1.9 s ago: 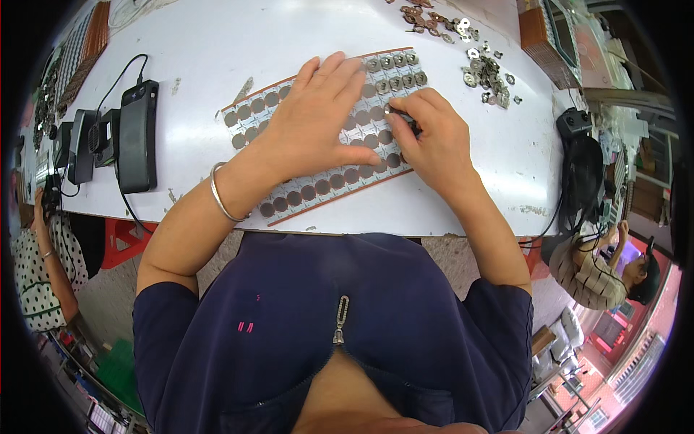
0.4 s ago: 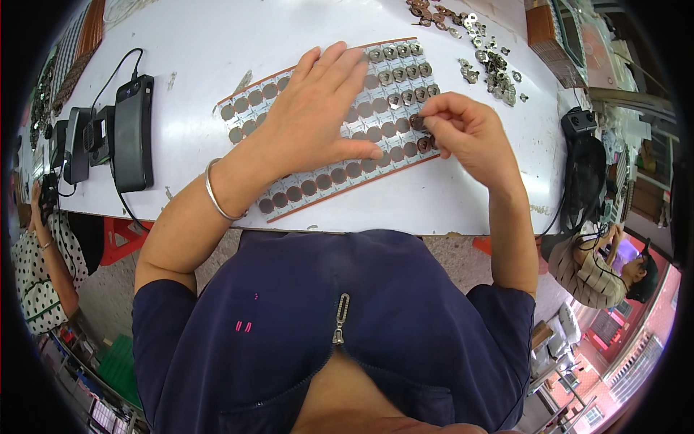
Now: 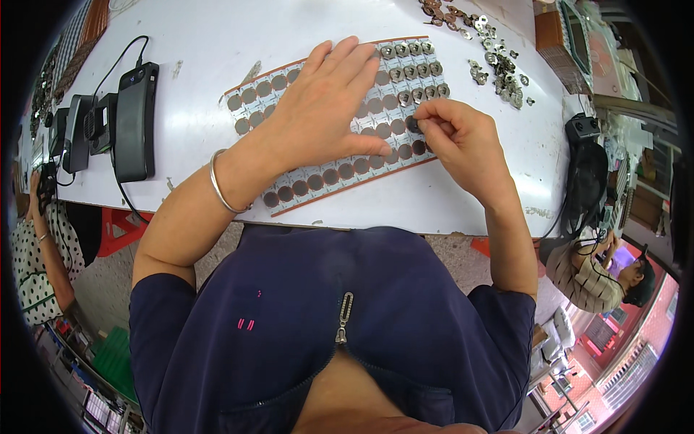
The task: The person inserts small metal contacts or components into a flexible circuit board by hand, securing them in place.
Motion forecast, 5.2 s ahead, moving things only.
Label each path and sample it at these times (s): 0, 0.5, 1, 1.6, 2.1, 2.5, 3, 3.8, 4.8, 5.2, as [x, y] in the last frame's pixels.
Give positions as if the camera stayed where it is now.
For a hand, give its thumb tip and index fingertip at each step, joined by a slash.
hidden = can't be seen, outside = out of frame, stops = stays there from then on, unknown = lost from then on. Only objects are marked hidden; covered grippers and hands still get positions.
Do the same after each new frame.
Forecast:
small round metal contact: hidden hidden hidden [463, 114] [469, 125] [465, 120] [471, 112] [418, 145] [418, 146] [423, 135]
right hand: [426, 125]/[419, 118] [416, 130]/[419, 117] [458, 105]/[463, 90] [487, 104]/[491, 102] [473, 129]/[477, 115] [473, 122]/[478, 113] [470, 115]/[471, 105] [431, 150]/[428, 141] [419, 154]/[425, 140] [480, 103]/[480, 91]

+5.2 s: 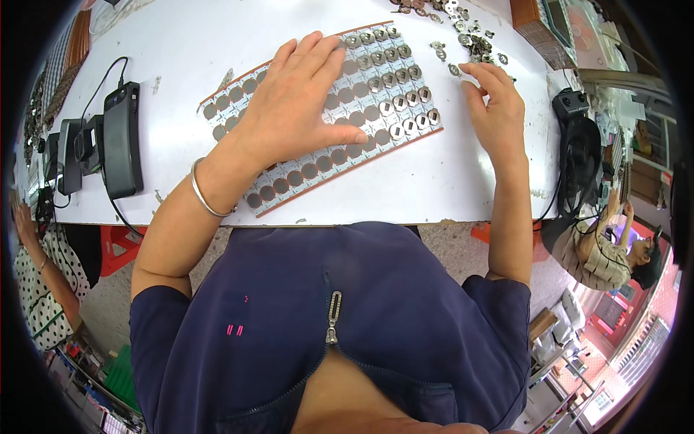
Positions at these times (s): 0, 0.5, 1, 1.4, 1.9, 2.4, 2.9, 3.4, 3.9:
small round metal contact: [453, 69] [459, 84] [462, 78] [385, 124] stops
left hand: [354, 136]/[338, 50] [355, 132]/[337, 50] [357, 149]/[337, 54] [358, 150]/[340, 51] unknown
right hand: [459, 87]/[458, 75] [467, 89]/[466, 81] [463, 84]/[462, 74] [399, 126]/[391, 117] [394, 122]/[389, 112] [387, 131]/[390, 116] [386, 138]/[388, 126] [429, 101]/[428, 80] [458, 61]/[452, 52]

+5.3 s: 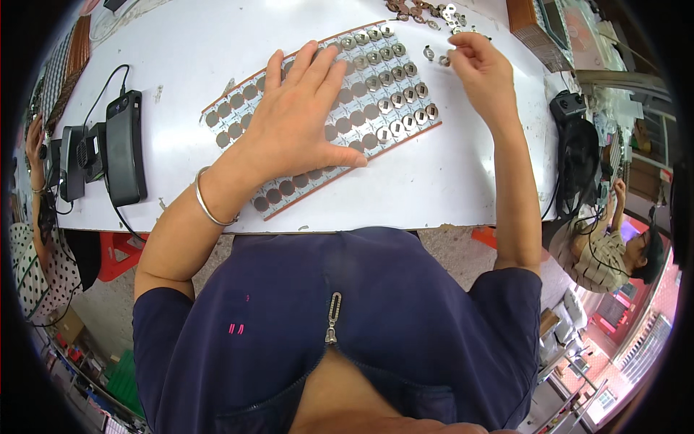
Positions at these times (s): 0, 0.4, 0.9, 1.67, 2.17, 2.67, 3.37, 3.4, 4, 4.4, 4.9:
small round metal contact: hidden [394, 113] [370, 96] [384, 109] [372, 111] [371, 110] [370, 115] [369, 115] [382, 134] stops
small round metal contact: hidden [428, 52] [428, 52] [428, 52] [428, 52] [428, 52] [428, 52] [428, 52] [432, 49] [366, 91] [363, 92]
left hand: [357, 162]/[340, 64] [375, 125]/[387, 92] [364, 91]/[368, 102] [343, 155]/[339, 70] unknown
right hand: [458, 47]/[456, 38] [396, 106]/[370, 98] [372, 113]/[373, 94] [394, 107]/[390, 104] [383, 105]/[383, 97] [378, 120]/[379, 106] [381, 125]/[380, 112] [380, 125]/[378, 111] [438, 49]/[424, 48] [382, 86]/[373, 85] [370, 83]/[369, 78]

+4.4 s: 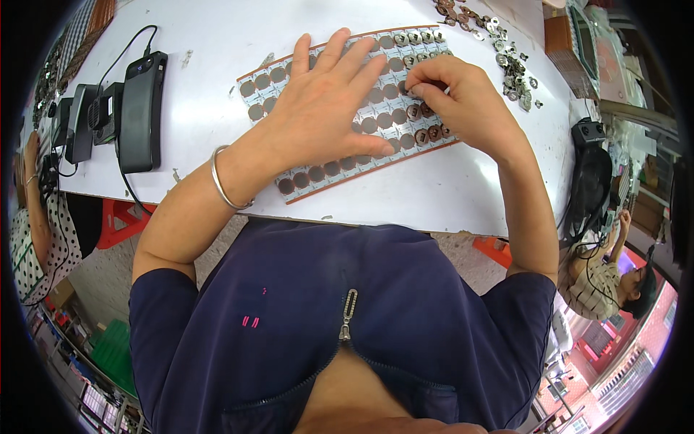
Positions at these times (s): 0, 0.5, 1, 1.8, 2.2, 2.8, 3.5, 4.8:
flexible circuit board with round pads: [351, 109] [351, 109] [351, 109] [361, 121] [363, 120] [363, 120] [360, 118] [358, 116]
small round metal contact: [407, 88] [404, 89] [405, 86] [410, 102] stops
small round metal contact: hidden hidden hidden hidden [465, 30] [467, 56] hidden [468, 89]
right hand: [422, 86]/[412, 84] [410, 80]/[409, 76] [405, 96]/[409, 81] [481, 47]/[467, 38] [486, 49]/[475, 41] [477, 64]/[470, 54] [485, 78]/[479, 66] [477, 83]/[467, 78]

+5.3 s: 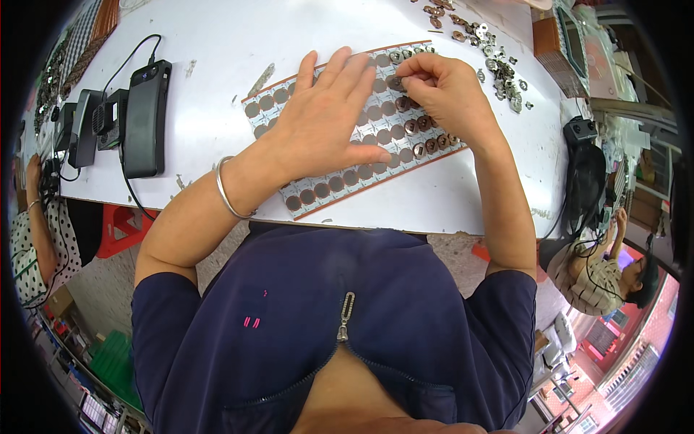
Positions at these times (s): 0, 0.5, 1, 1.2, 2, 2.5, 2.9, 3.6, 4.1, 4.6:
small round metal contact: [480, 75] [480, 75] [480, 75] [465, 71] [384, 60] [380, 58] [396, 59] stops
left hand: [379, 154]/[368, 68] [379, 153]/[371, 67] [377, 160]/[368, 73] [374, 158]/[366, 73] [376, 141]/[366, 70] [378, 141]/[368, 71] [364, 144]/[358, 69] unknown
right hand: [408, 80]/[399, 73] [401, 78]/[401, 69] [398, 91]/[396, 79] [472, 83]/[469, 67] [393, 59]/[389, 58] [390, 70]/[390, 60] [408, 63]/[409, 48] [480, 71]/[479, 67] [420, 40]/[421, 36] [417, 48]/[412, 34]

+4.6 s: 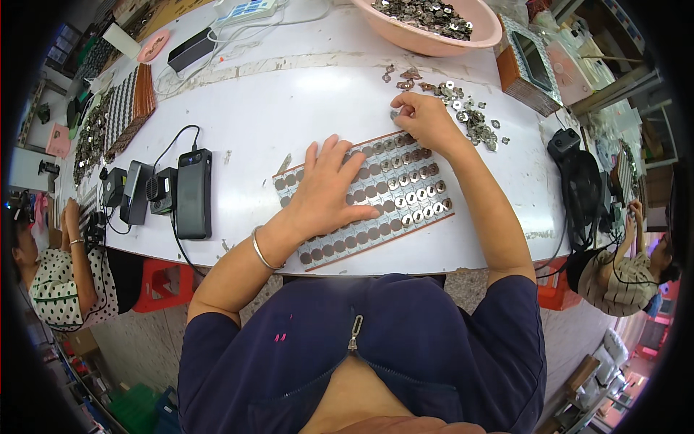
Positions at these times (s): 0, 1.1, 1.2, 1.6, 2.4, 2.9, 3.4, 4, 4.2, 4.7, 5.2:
small round metal contact: [395, 115] [425, 190] [420, 196] [406, 205] [396, 207] [395, 208] [395, 208] [395, 208] [395, 208] [395, 208] hidden
small round metal contact: [428, 107] [428, 107] [428, 107] [428, 107] [428, 107] [428, 107] [429, 109] [406, 162] [389, 188] stops
left hand: [369, 214]/[362, 156] [376, 215]/[355, 140] [376, 214]/[355, 140] [373, 196]/[355, 139] [375, 192]/[358, 138] [373, 189]/[356, 138] [369, 193]/[352, 140] [367, 184]/[354, 139] [365, 180]/[355, 139] stops
right hand: [399, 121]/[394, 109] [429, 188]/[422, 177] [423, 195]/[415, 183] [415, 200]/[405, 194] [401, 208]/[400, 196] [400, 215]/[402, 206] [434, 118]/[434, 108] [412, 155]/[407, 155] [400, 184]/[393, 180] [398, 187]/[395, 182] [393, 197]/[393, 186]

